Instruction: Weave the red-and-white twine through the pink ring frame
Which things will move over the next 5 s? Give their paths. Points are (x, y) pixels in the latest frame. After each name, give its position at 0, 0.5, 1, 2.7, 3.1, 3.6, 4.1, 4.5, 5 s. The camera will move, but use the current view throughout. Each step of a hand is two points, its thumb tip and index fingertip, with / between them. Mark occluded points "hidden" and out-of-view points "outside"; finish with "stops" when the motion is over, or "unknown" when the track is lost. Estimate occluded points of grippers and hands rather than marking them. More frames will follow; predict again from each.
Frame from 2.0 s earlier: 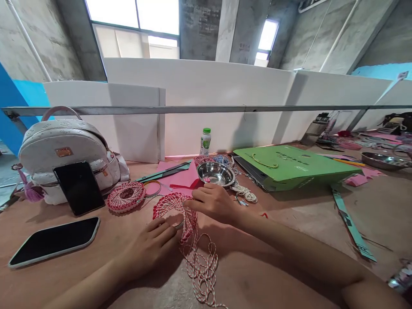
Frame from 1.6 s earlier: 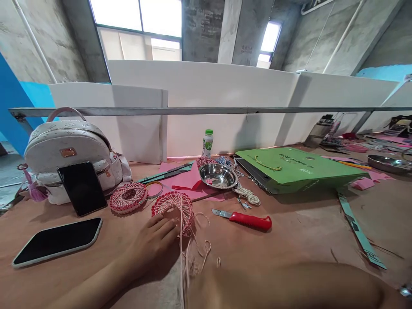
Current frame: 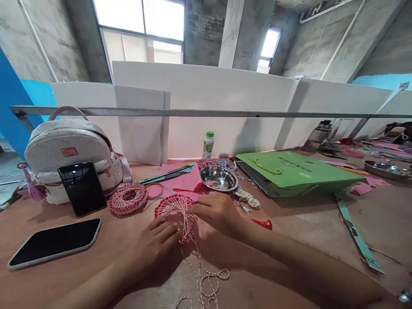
red-and-white twine: (205, 279) (199, 277) hidden hidden (206, 287) (183, 272) (207, 286) stops
left hand: (178, 243)/(184, 240) (178, 240)/(182, 242) (179, 237)/(180, 237) (179, 236)/(180, 234) (180, 242)/(186, 244) (179, 242)/(185, 241) (177, 237)/(177, 237) (179, 240)/(178, 240) (181, 245)/(178, 247)
right hand: (193, 211)/(190, 215) (189, 254)/(189, 255) unknown

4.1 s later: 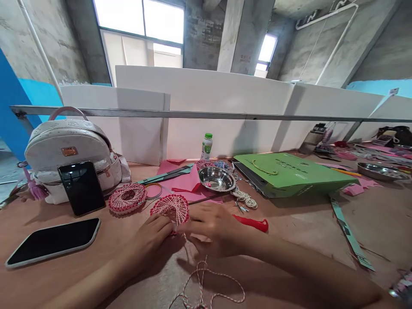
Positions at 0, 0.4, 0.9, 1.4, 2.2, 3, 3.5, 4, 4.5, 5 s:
pink ring frame, partly woven: (170, 214) (169, 217) (171, 216) (171, 218) (172, 218) (172, 218) (174, 219) (173, 212) (170, 205) (172, 210)
red-and-white twine: (205, 283) (205, 283) (206, 286) (205, 286) (206, 286) (205, 285) (206, 271) (205, 274) (203, 276) (171, 284)
left hand: (175, 236)/(176, 236) (177, 239)/(176, 238) (179, 243)/(176, 245) (176, 243)/(175, 245) (177, 243)/(179, 242) (175, 239)/(176, 242) (175, 240)/(177, 241) (168, 231)/(173, 232) (166, 224)/(170, 228) (163, 232)/(167, 232)
right hand: (190, 236)/(180, 234) (190, 233)/(183, 232) (181, 247)/(181, 247) (180, 245)/(174, 246) (181, 248)/(180, 245) (180, 243)/(178, 240) unknown

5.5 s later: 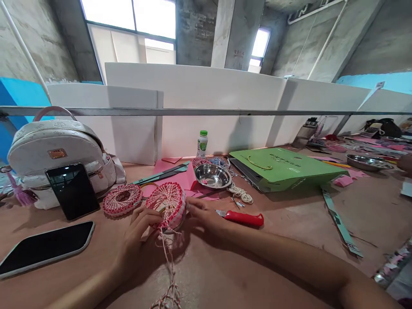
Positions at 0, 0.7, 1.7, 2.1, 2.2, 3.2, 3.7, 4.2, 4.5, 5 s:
red-and-white twine: (170, 278) (170, 272) (172, 261) (172, 262) (172, 251) (173, 239) (175, 236) (175, 235) (176, 230) (187, 222)

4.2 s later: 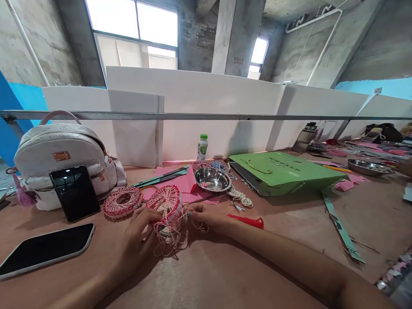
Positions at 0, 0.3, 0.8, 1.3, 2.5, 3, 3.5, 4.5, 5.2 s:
pink ring frame, partly woven: (164, 207) (164, 207) (163, 205) (160, 202) (170, 217) (152, 198) (155, 201) stops
red-and-white twine: (174, 238) (175, 233) (186, 225) (179, 223) (178, 247) (183, 258) (188, 270) (184, 266) (176, 266)
left hand: (159, 226)/(160, 224) (159, 225)/(160, 224) (158, 223)/(159, 224) (154, 220)/(156, 216) (159, 243)/(163, 242) (148, 207)/(146, 207) (151, 213)/(150, 210) (160, 225)/(155, 216) (157, 220)/(155, 215)
right hand: (185, 214)/(186, 220) (194, 198)/(197, 209) (195, 198)/(192, 210) (178, 225)/(181, 226) (188, 207)/(191, 216) unknown

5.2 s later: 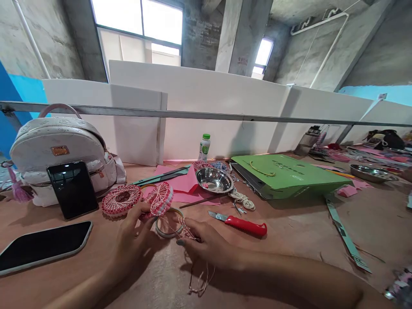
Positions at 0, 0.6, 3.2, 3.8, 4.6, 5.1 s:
pink ring frame, partly woven: (158, 200) (163, 204) (176, 222) (177, 224) (176, 220) (176, 220)
red-and-white twine: (176, 269) (170, 268) hidden (174, 288) (176, 283) (176, 284)
left hand: (158, 221)/(156, 215) (159, 227)/(160, 228) (171, 256)/(178, 251) (170, 256)/(179, 253) (169, 253)/(178, 249) (171, 257)/(178, 250)

